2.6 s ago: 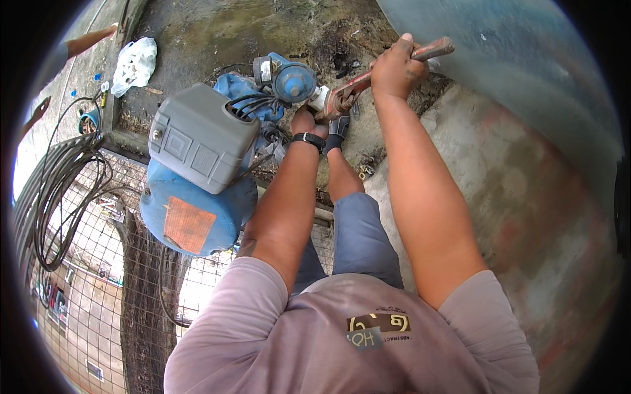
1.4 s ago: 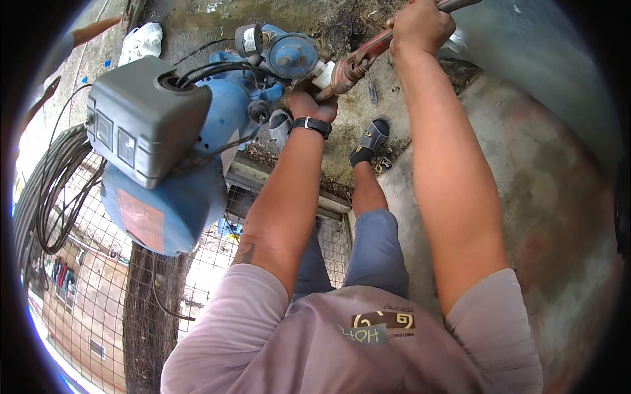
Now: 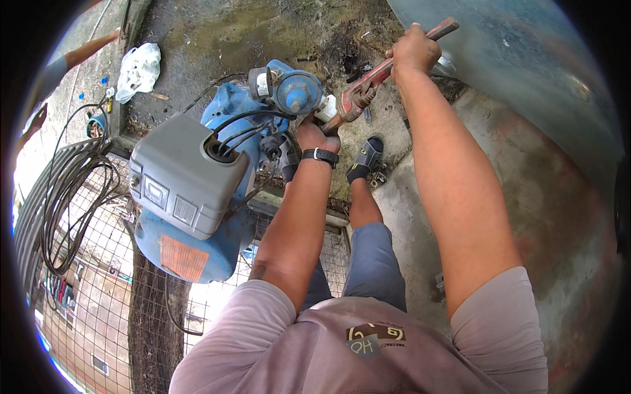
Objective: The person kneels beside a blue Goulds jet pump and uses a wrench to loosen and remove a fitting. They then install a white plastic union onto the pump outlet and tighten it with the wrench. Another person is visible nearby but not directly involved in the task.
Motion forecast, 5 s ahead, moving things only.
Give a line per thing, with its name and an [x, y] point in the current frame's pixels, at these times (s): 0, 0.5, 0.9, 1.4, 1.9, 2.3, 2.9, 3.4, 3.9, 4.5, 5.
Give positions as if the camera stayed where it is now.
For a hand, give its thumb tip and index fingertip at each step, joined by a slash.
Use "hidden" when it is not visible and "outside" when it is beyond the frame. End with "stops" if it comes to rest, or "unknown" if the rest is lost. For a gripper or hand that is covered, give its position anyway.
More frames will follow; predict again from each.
red pipe wrench: [383, 72] [382, 71] [381, 70] [379, 68] [386, 104] [376, 102] [374, 111] [379, 109] [383, 99] [386, 94] [379, 102]
left hand: [309, 110]/[315, 101] [310, 112]/[314, 101] [308, 114]/[313, 104] [308, 114]/[312, 106] [312, 109]/[315, 97] [312, 102]/[319, 89] [306, 95]/[318, 84] [310, 105]/[321, 91] [316, 96]/[327, 87] [310, 95]/[325, 88] [301, 94]/[322, 88]
right hand: [412, 27]/[406, 35] [409, 26]/[406, 35] [407, 25]/[405, 32] [404, 22]/[402, 29] [437, 56]/[426, 78] [416, 53]/[408, 73] [413, 67]/[403, 91] [420, 61]/[406, 80] [436, 50]/[424, 52] [447, 49]/[435, 52] [438, 53]/[432, 56]

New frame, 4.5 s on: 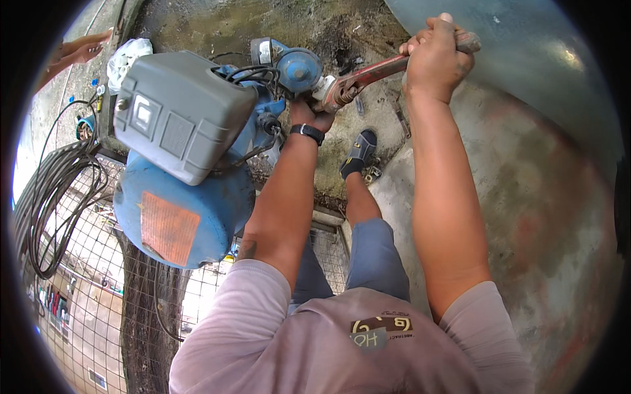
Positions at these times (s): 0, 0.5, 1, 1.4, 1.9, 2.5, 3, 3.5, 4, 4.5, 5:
red pipe wrench: [386, 68] [381, 75] [384, 66] [383, 63] [381, 58] [378, 56] [373, 53] [382, 71] [333, 193] [359, 136] [386, 95]
left hand: [304, 85]/[319, 78] [295, 84]/[316, 78] [298, 85]/[316, 79] [295, 86]/[313, 81] [297, 89]/[310, 84] [297, 90]/[307, 84] [293, 90]/[306, 86] [306, 97]/[320, 90] [297, 170]/[298, 166] [329, 163]/[321, 155] [303, 176]/[297, 169]
right hand: [443, 22]/[431, 27] [435, 26]/[428, 31] [434, 16]/[428, 22] [434, 12]/[431, 18] [436, 5]/[442, 10] [432, 3]/[431, 9] outside/[422, 9] [421, 50]/[408, 49] [366, 204]/[361, 192] [351, 162]/[353, 163] [392, 127]/[394, 124]

